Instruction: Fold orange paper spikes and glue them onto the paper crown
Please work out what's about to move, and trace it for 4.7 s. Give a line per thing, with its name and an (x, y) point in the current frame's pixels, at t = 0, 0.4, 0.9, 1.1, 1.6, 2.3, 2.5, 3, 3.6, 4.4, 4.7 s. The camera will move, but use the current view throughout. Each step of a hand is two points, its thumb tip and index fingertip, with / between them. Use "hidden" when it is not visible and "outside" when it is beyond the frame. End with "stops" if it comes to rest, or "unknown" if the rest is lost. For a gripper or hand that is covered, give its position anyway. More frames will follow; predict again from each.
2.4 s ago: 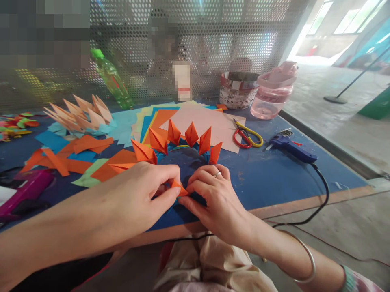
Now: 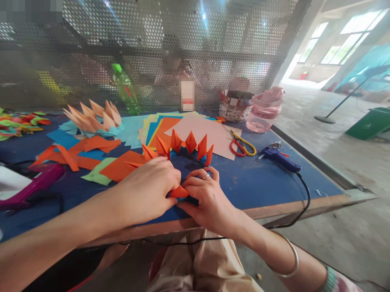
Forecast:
orange and blue paper crown: (180, 164) (180, 163) (186, 153) (200, 137) (191, 134) stops
small orange paper square: (122, 166) (122, 166) (122, 166) (122, 166) (125, 169) (132, 161) (154, 177) (179, 179) (183, 179) (191, 176) (193, 177)
left hand: (176, 193)/(171, 198) (177, 195)/(171, 200) (143, 153)/(146, 137) (128, 135)/(129, 131) (130, 162)/(125, 147) (141, 143)/(146, 137) (165, 164)/(169, 155) (181, 163)/(173, 162) (183, 160)/(177, 162) (174, 163)/(180, 151) (171, 163)/(178, 151)
right hand: (178, 206)/(182, 203) (176, 206)/(183, 204) (184, 178)/(187, 174) (189, 154)/(196, 155) (190, 154)/(190, 146) (209, 150)/(205, 149) (204, 149)/(201, 149) (200, 149)/(199, 152) (196, 162)/(197, 166) (203, 158)/(198, 163) (202, 159)/(199, 164)

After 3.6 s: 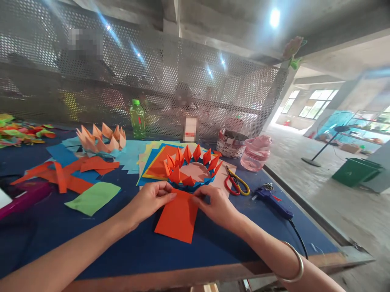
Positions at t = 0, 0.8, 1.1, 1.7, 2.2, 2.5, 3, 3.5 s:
small orange paper square: (178, 216) (187, 212) (188, 214) (191, 221) stops
light green paper piece: (93, 198) (93, 198) (93, 198) (88, 195) (84, 192) (67, 173) (85, 209) (85, 209)
large orange paper sheet: (160, 162) (160, 162) (160, 162) (160, 162) (160, 162) (160, 162) (160, 162) (168, 153)
left hand: (182, 194)/(175, 195) (171, 196)/(179, 183) (168, 194)/(177, 182) (123, 191)/(131, 185) (91, 178)/(95, 179) (66, 163)/(77, 166) (147, 179)/(147, 174) (176, 172)/(179, 169)
right hand: (194, 197)/(194, 202) (201, 193)/(195, 198) (200, 194)/(196, 199) (202, 194)/(195, 199) (203, 196)/(194, 197) (203, 196)/(195, 198) (204, 195)/(196, 197) (207, 190)/(204, 178)

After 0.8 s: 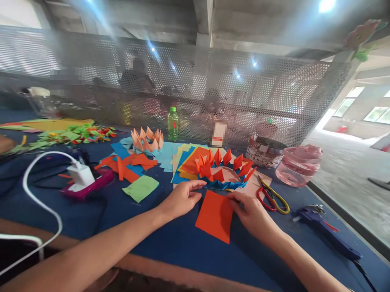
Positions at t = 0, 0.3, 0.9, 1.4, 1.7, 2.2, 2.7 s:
small orange paper square: (216, 216) (217, 217) (220, 225) stops
light green paper piece: (141, 188) (141, 188) (139, 184) (137, 180) (128, 164) (137, 195) (137, 195)
large orange paper sheet: (191, 162) (191, 162) (191, 162) (191, 162) (191, 162) (191, 162) (199, 155)
left hand: (202, 196)/(209, 185) (199, 195)/(207, 184) (162, 184)/(167, 180) (141, 170)/(143, 171) (127, 156)/(132, 159) (182, 177)/(181, 172) (207, 174)/(208, 171)
right hand: (231, 199)/(225, 203) (231, 200)/(225, 204) (233, 201)/(225, 204) (234, 202)/(224, 202) (234, 203)/(225, 203) (235, 202)/(226, 203) (238, 197)/(235, 184)

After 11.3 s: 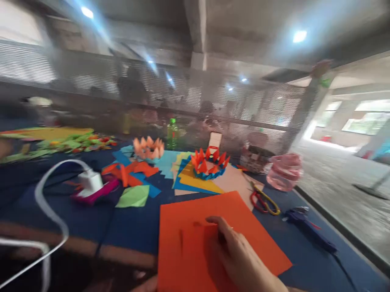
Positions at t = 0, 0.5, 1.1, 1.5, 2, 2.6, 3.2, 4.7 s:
small orange paper square: (201, 250) (202, 261) (188, 262) stops
large orange paper sheet: (216, 242) (218, 250) (214, 249) (215, 251) (215, 247) (215, 248) (215, 248) (213, 251)
right hand: (216, 241)/(207, 224) (212, 241)/(207, 225) (198, 254)/(192, 232) (196, 260)/(191, 235) (198, 257)/(193, 233) (198, 259)/(192, 237) (197, 259)/(192, 236) (199, 256)/(189, 240)

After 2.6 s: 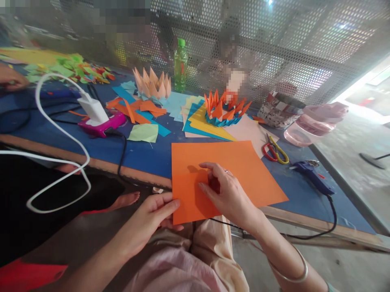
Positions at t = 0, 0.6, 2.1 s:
left hand: (186, 200)/(191, 196) (185, 201)/(192, 196) (198, 191)/(199, 192)

